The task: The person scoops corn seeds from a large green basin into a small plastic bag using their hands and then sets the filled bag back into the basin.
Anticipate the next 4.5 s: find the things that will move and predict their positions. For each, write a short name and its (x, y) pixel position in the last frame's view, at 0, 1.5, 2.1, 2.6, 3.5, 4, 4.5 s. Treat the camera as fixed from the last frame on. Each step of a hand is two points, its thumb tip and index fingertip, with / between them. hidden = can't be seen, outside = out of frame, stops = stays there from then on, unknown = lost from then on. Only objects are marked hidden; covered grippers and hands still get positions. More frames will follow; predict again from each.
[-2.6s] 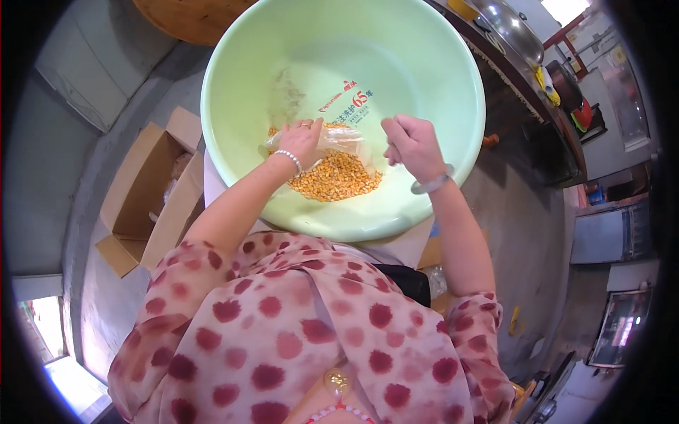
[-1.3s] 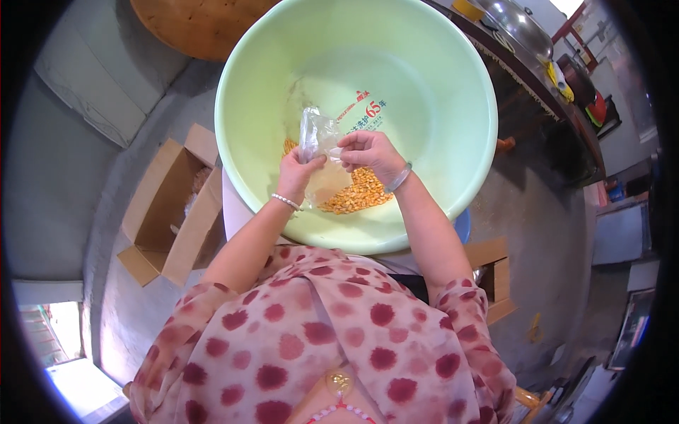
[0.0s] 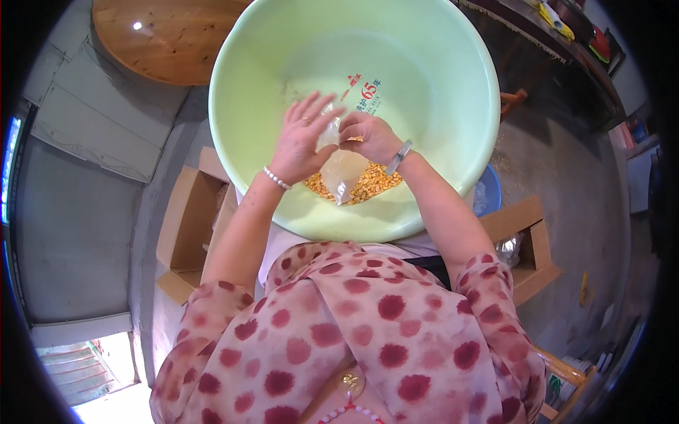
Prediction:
small clear plastic bag: (341, 164) (333, 138) (343, 153) (343, 161) (342, 150) (346, 140) (317, 126)
left hand: (330, 140)/(332, 108) (299, 130)/(308, 128) (323, 120)/(319, 123) (319, 146)/(316, 144) (308, 157)/(298, 156) (313, 153)/(307, 150) (294, 138)/(303, 145)
right hand: (344, 146)/(342, 142) (372, 133)/(376, 133) (334, 144)/(331, 108) (362, 123)/(353, 114) (382, 129)/(381, 129) (376, 112)/(376, 113) (370, 147)/(374, 133)

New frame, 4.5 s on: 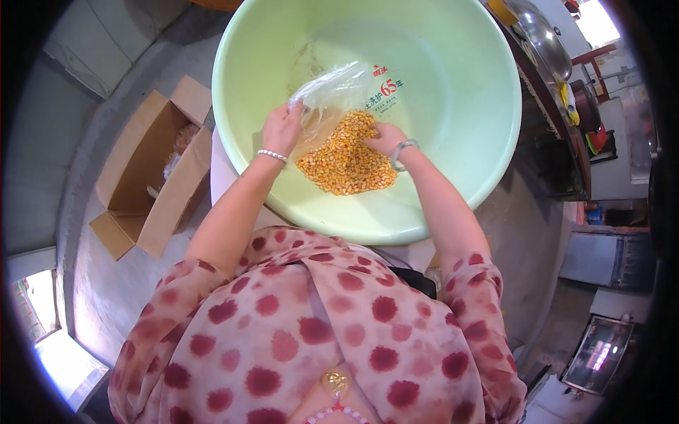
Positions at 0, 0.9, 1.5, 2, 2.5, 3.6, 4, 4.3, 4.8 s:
small clear plastic bag: (327, 101) (342, 132) (336, 132) (330, 128) (336, 127) (338, 129) (334, 127) (342, 125) (341, 127)
yellow corn seeds: (346, 159) (346, 159) (333, 137) (334, 130) (334, 130) (329, 133) (332, 130) stops
left hand: (299, 103)/(302, 114) (318, 120)/(312, 128) (306, 111)/(304, 116) (303, 112)/(294, 113) (312, 115)/(301, 115) (303, 133)/(303, 118) (308, 116)/(302, 121) (311, 114)/(305, 124) (315, 119)/(308, 125)
right hand: (365, 140)/(371, 127) (369, 147)/(376, 152) (339, 116)/(337, 117) (356, 132)/(350, 125) (332, 173)/(345, 171) (326, 115)/(327, 117) (365, 129)/(355, 128) (367, 162)/(375, 163) (333, 170)/(333, 164)

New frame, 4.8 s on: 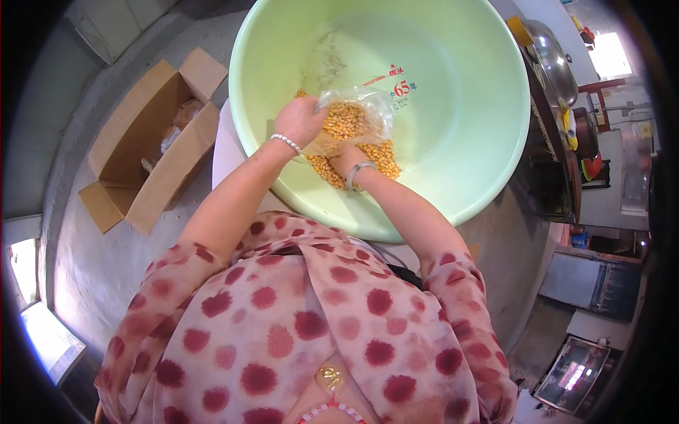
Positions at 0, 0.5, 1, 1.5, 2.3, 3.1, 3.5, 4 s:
small clear plastic bag: (350, 120) (346, 118) (343, 124) (350, 123) (349, 123) (339, 119) (339, 128) (349, 127)
yellow corn seeds: (345, 121) (343, 122) (340, 124) (347, 124) (345, 121) (339, 118) (331, 125) (347, 126)
left hand: (326, 108)/(316, 113) (326, 106)/(319, 113) (329, 108)/(320, 115) (325, 105)/(319, 112) (330, 107)/(318, 115) (319, 109)/(317, 107) (312, 120)/(313, 104) (315, 120)/(314, 106)
right hand: (333, 161)/(333, 155) (356, 136)/(359, 140) (349, 104)/(348, 106) (394, 142)/(388, 143) (344, 159)/(360, 157) (345, 127)/(351, 133) (325, 103)/(325, 106) (384, 141)/(381, 135)

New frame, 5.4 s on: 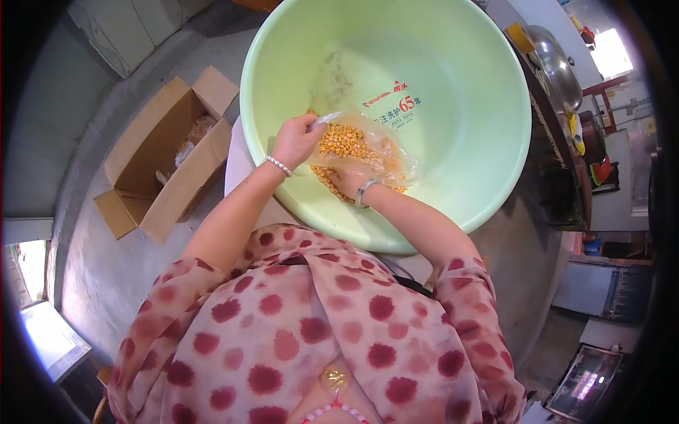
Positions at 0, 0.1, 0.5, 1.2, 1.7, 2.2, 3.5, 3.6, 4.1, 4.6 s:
small clear plastic bag: (359, 146) (360, 146) (350, 139) (355, 144) (360, 141) (366, 132) (348, 155) (346, 154) (348, 155) (362, 158)
yellow corn seeds: (344, 142) (344, 142) (339, 140) (352, 144) (357, 140) (362, 142) (347, 159) (345, 160) (345, 159) (355, 167)
left hand: (322, 126)/(318, 131) (323, 126)/(318, 132) (323, 126)/(318, 130) (327, 128)/(321, 132) (324, 115)/(322, 105) (353, 91)/(356, 75) (366, 119)/(371, 115) (374, 124)/(379, 121) (378, 121)/(387, 111) (376, 148)/(375, 116)
right hand: (329, 176)/(334, 170) (332, 171)/(337, 167) (339, 160)/(346, 166) (375, 134)/(376, 129) (433, 164)/(430, 163) (446, 132)/(440, 128) (371, 131)/(368, 136) (361, 144)/(361, 145) (375, 125)/(353, 137) (383, 121)/(373, 127)

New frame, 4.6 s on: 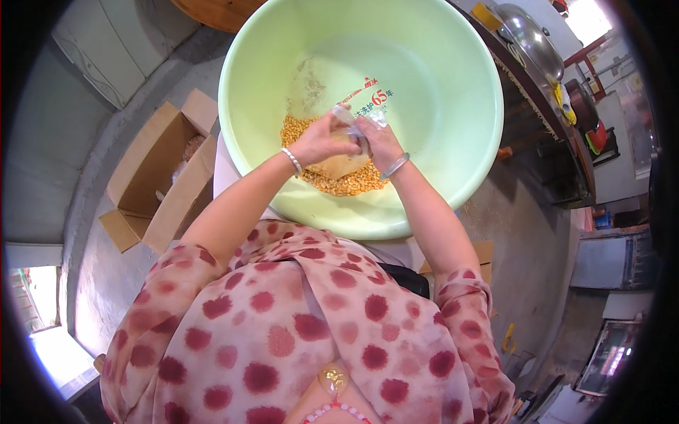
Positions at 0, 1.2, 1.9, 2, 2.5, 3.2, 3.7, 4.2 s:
small clear plastic bag: (343, 156) (338, 162) (326, 160) (328, 160) (333, 162) (301, 135) (145, 131) (172, 169)
yellow corn seeds: (337, 165) (336, 168) (324, 166) (326, 165) (331, 167) (302, 146) (148, 142) hidden
left hand: (354, 143)/(351, 114) (342, 146)/(348, 150) (296, 135)/(298, 137) (298, 133)/(301, 134) (345, 139)/(350, 133) (311, 105)/(307, 109) (140, 100)/(140, 95) (176, 162)/(172, 159)
right hand: (358, 117)/(350, 124) (351, 139)/(352, 136) (361, 156)/(363, 159) (362, 154)/(362, 154) (342, 149)/(343, 151) (373, 123)/(368, 122) (369, 133)/(363, 134) (367, 145)/(363, 147)

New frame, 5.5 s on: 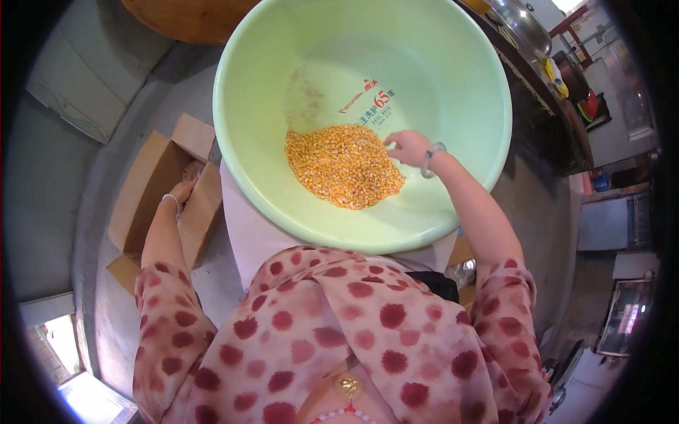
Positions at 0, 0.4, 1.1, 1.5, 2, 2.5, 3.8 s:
left hand: (193, 183)/(197, 190) (185, 196)/(183, 193) (177, 169)/(176, 164) (210, 155)/(207, 154) (188, 111)/(187, 106) (316, 170)/(304, 149) (324, 180)/(322, 167)
right hand: (385, 154)/(383, 149) (371, 167)/(365, 161) (378, 182)/(370, 172) (385, 184)/(377, 177) (399, 174)/(392, 162) (354, 189)/(347, 178) (487, 280)/(485, 279)

